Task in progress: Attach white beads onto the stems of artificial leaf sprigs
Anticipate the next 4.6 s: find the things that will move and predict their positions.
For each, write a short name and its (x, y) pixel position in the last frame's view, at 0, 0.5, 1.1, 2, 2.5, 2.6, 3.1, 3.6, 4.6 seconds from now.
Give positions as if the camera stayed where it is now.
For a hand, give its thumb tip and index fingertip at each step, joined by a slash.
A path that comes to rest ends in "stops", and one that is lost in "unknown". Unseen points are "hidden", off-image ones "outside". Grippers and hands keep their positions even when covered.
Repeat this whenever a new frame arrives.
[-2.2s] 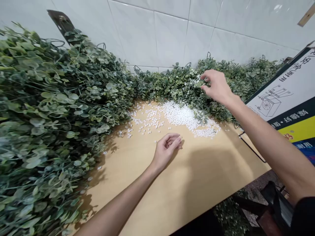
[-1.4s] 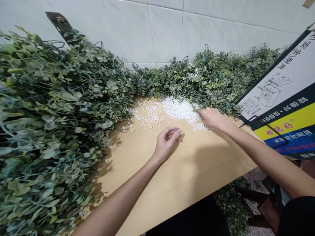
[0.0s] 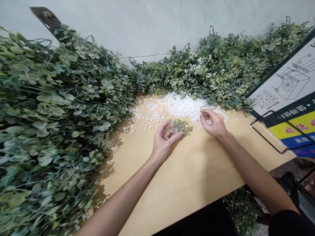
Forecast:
green artificial leaf sprig: (182, 127) (186, 134) (188, 137) (186, 143) (187, 144) (187, 144) (187, 146) stops
small white bead: hidden hidden (193, 120) (187, 132) (188, 132) (188, 132) (187, 135) stops
left hand: (181, 134)/(173, 121) (183, 137)/(174, 129) (183, 136)/(178, 128) (182, 133)/(182, 138) (183, 134)/(182, 139) stops
right hand: (202, 117)/(200, 113) (197, 123)/(194, 119) (196, 123)/(192, 122) (188, 137)/(189, 127) (188, 138)/(190, 128) (188, 140)/(190, 128) (188, 142)/(189, 129) (188, 141)/(189, 131) (186, 141)/(190, 134)

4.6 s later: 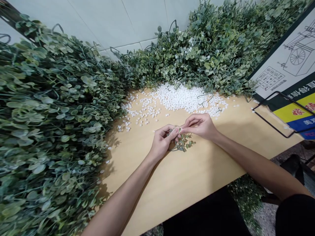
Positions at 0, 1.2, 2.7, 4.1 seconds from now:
green artificial leaf sprig: (182, 142) (182, 142) (183, 145) (178, 133)
small white bead: (180, 129) (181, 128) (183, 131) (174, 123)
left hand: (179, 130)/(179, 134) (179, 130)/(179, 134) (181, 131)/(180, 137) (180, 128)/(178, 122)
right hand: (181, 135)/(185, 127) (182, 134)/(181, 127) (183, 136)/(181, 130) (186, 119)/(186, 114)

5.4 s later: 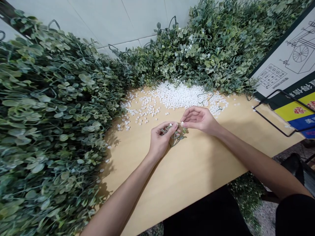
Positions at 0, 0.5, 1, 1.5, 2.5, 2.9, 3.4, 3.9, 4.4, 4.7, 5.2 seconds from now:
green artificial leaf sprig: (176, 134) (176, 135) (178, 138) (178, 139) (177, 140) (176, 133) (175, 131) (176, 134) (173, 129) (171, 128) (171, 132)
small white bead: (171, 125) (170, 124) (171, 125) (172, 127) (173, 128) (166, 122) (169, 124) (166, 129) (166, 121) (163, 123) hidden
small white bead: (182, 123) (181, 124) (181, 126) (181, 128) (181, 130) (176, 127) (172, 124) (168, 128) hidden hidden hidden
small white bead: hidden hidden hidden hidden hidden hidden hidden (188, 109) (185, 117) (184, 118) (182, 120)
left hand: (178, 126)/(177, 124) (178, 126)/(178, 128) (180, 127)/(179, 130) (180, 129)/(179, 132) (181, 130)/(180, 133) (172, 123)/(171, 124) (188, 137)/(176, 120) (191, 140)/(174, 132) (183, 131)/(172, 124) (178, 127)/(170, 125) (177, 125)/(176, 126)
right hand: (183, 128)/(185, 117) (184, 129)/(185, 117) (183, 129)/(185, 119) (182, 133)/(184, 124) (183, 134)/(187, 123) (192, 108)/(193, 105) (192, 113)/(185, 110) (191, 111)/(188, 111) (184, 120)/(187, 113) stops

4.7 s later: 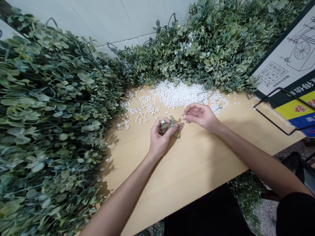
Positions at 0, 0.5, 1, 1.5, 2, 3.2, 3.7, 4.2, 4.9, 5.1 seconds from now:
green artificial leaf sprig: (171, 127) (170, 131) (171, 131) (172, 134) (173, 135) (174, 136) (202, 142) hidden hidden hidden
small white bead: (184, 117) (182, 118) (183, 120) (183, 124) (182, 125) hidden hidden hidden hidden hidden
left hand: (178, 126)/(169, 124) (176, 124)/(176, 125) (177, 124)/(177, 127) (178, 126)/(178, 132) (179, 127)/(179, 132) (184, 129)/(183, 135) (175, 127)/(180, 118) (175, 126)/(183, 127) (177, 126)/(183, 127) (175, 124)/(178, 120)
right hand: (184, 119)/(186, 113) (186, 120)/(187, 114) (184, 123)/(186, 116) (185, 128)/(187, 118) (184, 130)/(186, 119) (187, 135)/(190, 126) (224, 143)/(229, 130) (234, 95)/(238, 92) unknown

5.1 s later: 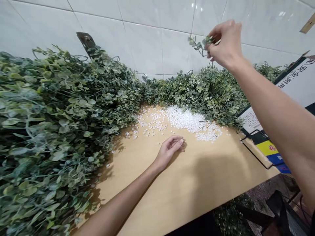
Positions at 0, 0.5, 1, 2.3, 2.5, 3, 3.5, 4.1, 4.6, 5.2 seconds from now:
green artificial leaf sprig: (201, 45) (174, 116) (173, 132) (186, 151) (185, 154) (182, 151) (179, 154) stops
small white bead: hidden hidden hidden (188, 135) (187, 137) (185, 137) (184, 139) (184, 140) stops
left hand: (182, 142)/(184, 139) (170, 133)/(172, 131) (175, 137)/(173, 135) (185, 143)/(182, 139) (186, 146)/(178, 144) (182, 140)/(182, 143) (181, 140)/(178, 149) (180, 140)/(177, 149) (181, 140)/(178, 150) (181, 142)/(180, 149)
right hand: (199, 54)/(201, 54) (176, 112)/(179, 109) (178, 121)/(181, 124) (189, 134)/(191, 131) (188, 135)/(190, 133) (187, 138)/(189, 135) (187, 140)/(188, 137) (186, 141)/(188, 137) (186, 142)/(188, 138) (185, 144)/(188, 139)

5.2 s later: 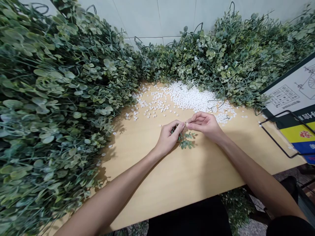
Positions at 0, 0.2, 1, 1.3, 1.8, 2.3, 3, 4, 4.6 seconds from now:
green artificial leaf sprig: (185, 138) (185, 139) (186, 139) (185, 131) (181, 127) (181, 128) stops
small white bead: hidden hidden hidden hidden hidden (195, 116) (189, 122) stops
left hand: (185, 124)/(184, 132) (186, 125)/(184, 133) (187, 126)/(185, 134) (178, 119)/(178, 122) (188, 126)/(181, 124) (187, 125)/(185, 126) (187, 124)/(184, 130) stops
right hand: (189, 128)/(192, 121) (188, 129)/(193, 123) (188, 129)/(193, 125) (204, 109)/(207, 107) (203, 117)/(199, 117) (196, 117)/(198, 114) (192, 122)/(191, 116) (191, 122)/(191, 118) (190, 125)/(191, 119)

